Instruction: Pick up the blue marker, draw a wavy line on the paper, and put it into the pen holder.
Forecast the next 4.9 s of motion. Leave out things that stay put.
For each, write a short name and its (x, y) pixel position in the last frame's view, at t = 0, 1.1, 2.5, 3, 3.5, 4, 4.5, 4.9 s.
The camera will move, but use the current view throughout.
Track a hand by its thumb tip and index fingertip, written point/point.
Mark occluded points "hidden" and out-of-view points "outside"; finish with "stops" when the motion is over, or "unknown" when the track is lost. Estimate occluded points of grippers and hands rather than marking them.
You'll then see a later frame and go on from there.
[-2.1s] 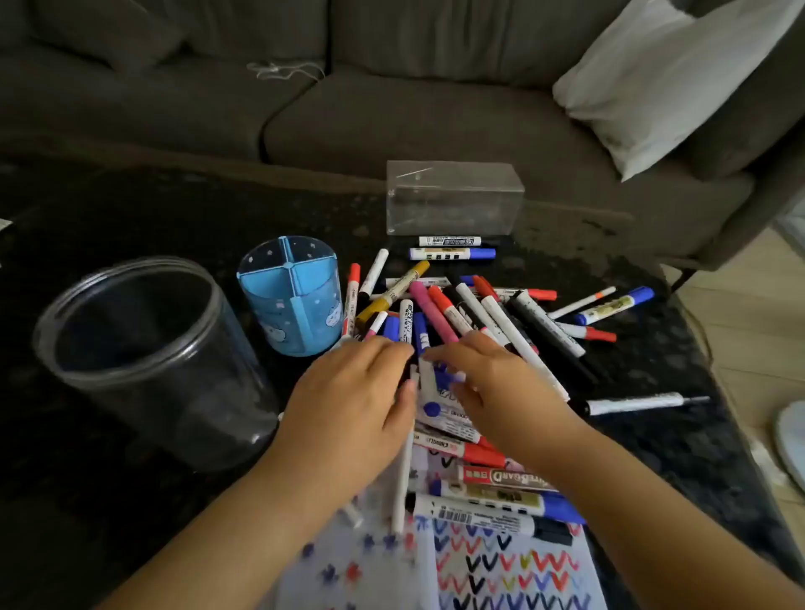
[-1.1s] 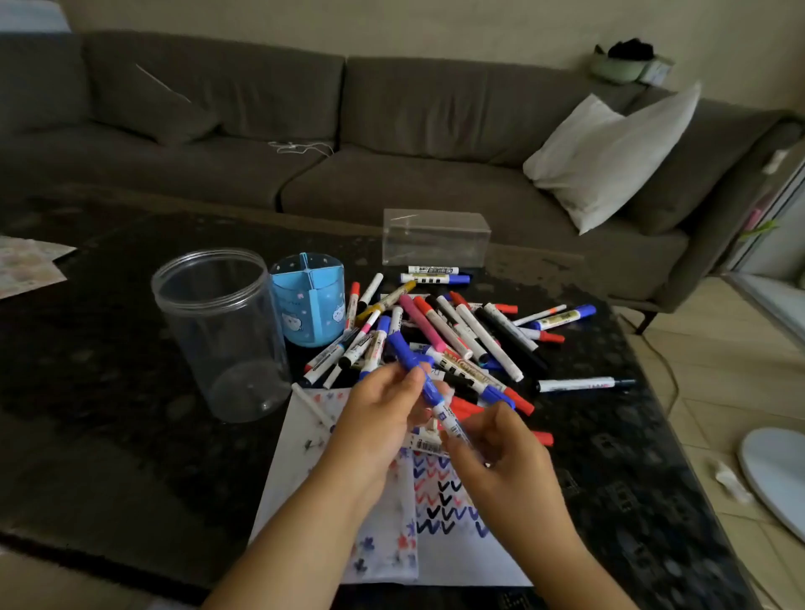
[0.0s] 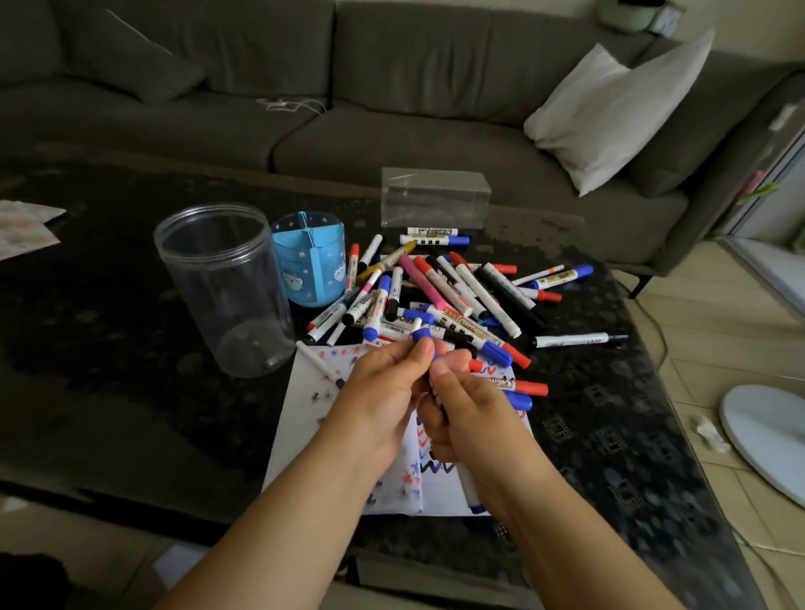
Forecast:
blue marker with grey-white barrel: (450, 421) (535, 484) (527, 466) (646, 580) outside outside outside outside
left hand: (430, 339)/(450, 348) (394, 466)/(390, 455) (366, 444)/(365, 437) (372, 522)/(392, 505) outside outside outside outside
right hand: (431, 361)/(414, 404) (482, 439)/(455, 462) (457, 441)/(471, 470) (533, 505)/(557, 562) (590, 592)/outside (470, 552)/outside outside outside

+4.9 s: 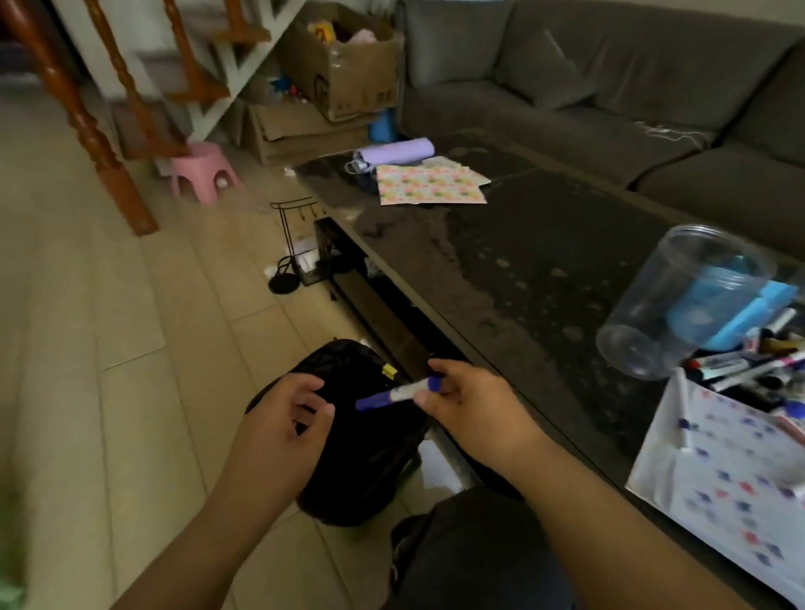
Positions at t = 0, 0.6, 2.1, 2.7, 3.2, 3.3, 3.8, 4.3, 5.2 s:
left hand: (330, 404)/(329, 382) (562, 409)/(573, 400) outside outside outside outside outside outside (803, 521)/outside
right hand: (418, 385)/(425, 351) (636, 430)/(636, 415) outside outside outside outside outside outside outside

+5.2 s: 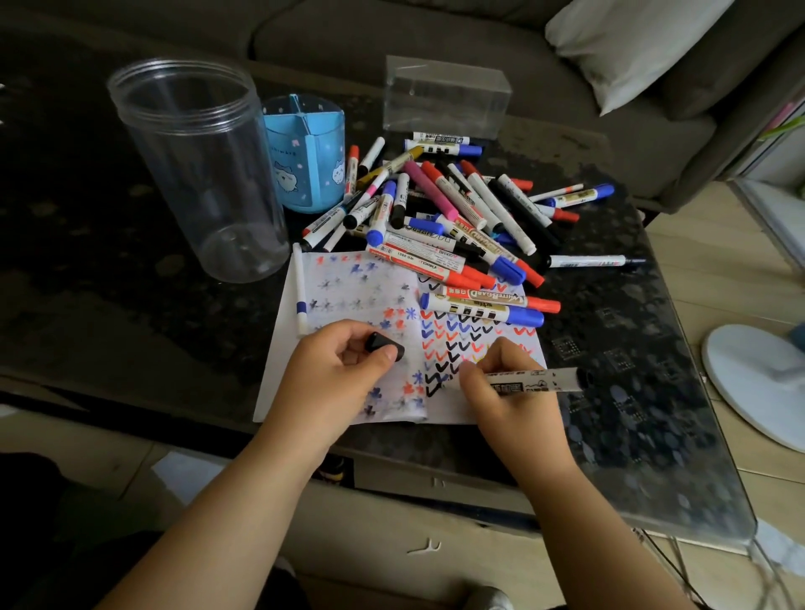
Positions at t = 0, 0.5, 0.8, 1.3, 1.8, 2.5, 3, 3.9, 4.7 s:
white marker with black cap: (526, 381) (576, 328) (575, 340) (552, 321) (271, 330) outside (234, 215) stops
left hand: (391, 345)/(391, 332) (402, 335)/(418, 313) (426, 414)/(453, 385) (396, 495)/(445, 467) (30, 434)/(30, 422) outside (98, 212)/(98, 192) (709, 402)/(721, 388) outside
right hand: (461, 362)/(488, 388) (546, 298)/(548, 345) (540, 308)/(587, 404) (472, 331)/(577, 479) (242, 332)/(207, 355) outside (181, 74)/(180, 54) outside outside

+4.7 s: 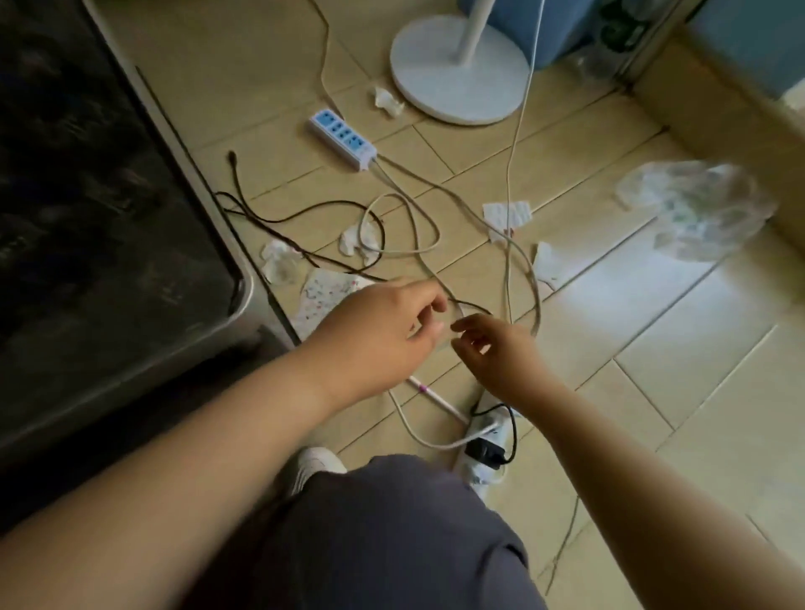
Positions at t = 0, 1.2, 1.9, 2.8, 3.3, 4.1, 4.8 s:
thin white pen with pink band: (438, 400) (430, 309) hidden hidden hidden hidden hidden
left hand: (440, 312)/(447, 299) (411, 311)/(418, 302) unknown
right hand: (453, 339)/(449, 325) (435, 301)/(437, 298) unknown

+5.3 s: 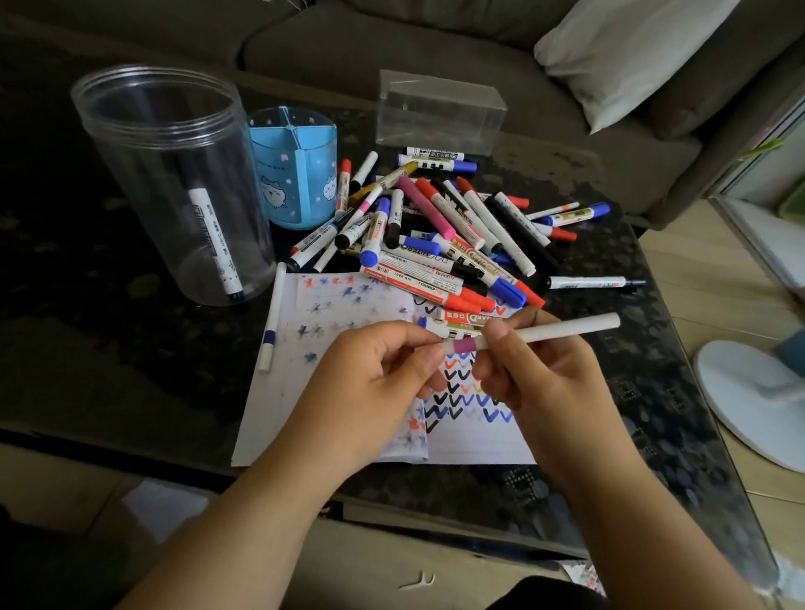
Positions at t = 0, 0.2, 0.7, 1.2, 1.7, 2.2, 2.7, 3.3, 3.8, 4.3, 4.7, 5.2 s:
thin white pen with pink band: (522, 335) (510, 339) (427, 328) outside hidden hidden hidden hidden hidden hidden hidden hidden
blue-capped marker with gold label: (455, 330) (455, 330) (455, 330) (455, 330) (455, 330) (455, 330) (484, 337) (580, 348) (536, 456) (481, 377) (544, 447) (499, 353)
left hand: (442, 344)/(460, 350) (438, 339)/(453, 349) (366, 326)/(371, 319) outside unknown
right hand: (487, 322)/(483, 349) (482, 328)/(471, 350) (446, 337)/(435, 286) outside outside (271, 373)/(259, 349) (516, 345)/(514, 321) (571, 306)/(558, 294) (520, 367)/(486, 424) (468, 353)/(449, 370) (517, 331)/(486, 402) (494, 343)/(493, 372)

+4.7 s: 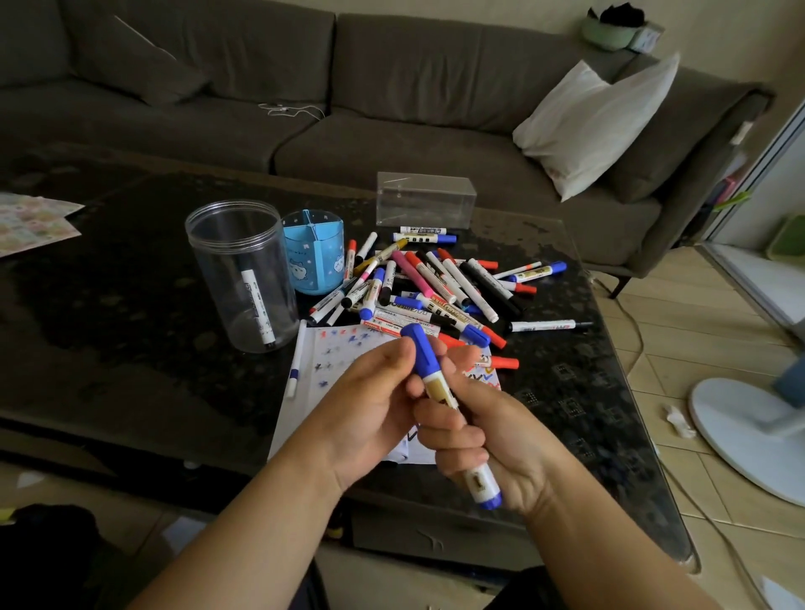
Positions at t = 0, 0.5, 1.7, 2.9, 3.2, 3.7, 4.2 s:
blue-capped marker with gold label: (450, 415) (445, 373) (481, 417) (494, 411) (496, 396) (466, 394) (461, 372)
left hand: (413, 339)/(451, 352) (434, 343)/(455, 365) (384, 412)/(386, 408) (367, 405)/(369, 397) (371, 410)/(374, 396) (395, 409)/(406, 394) (393, 391)/(401, 410)
right hand: (435, 351)/(410, 385) (438, 364)/(443, 386) (444, 392)/(425, 419) (444, 403)/(456, 422) (467, 378)/(466, 401) (444, 373)/(455, 398) (456, 329)/(448, 374)

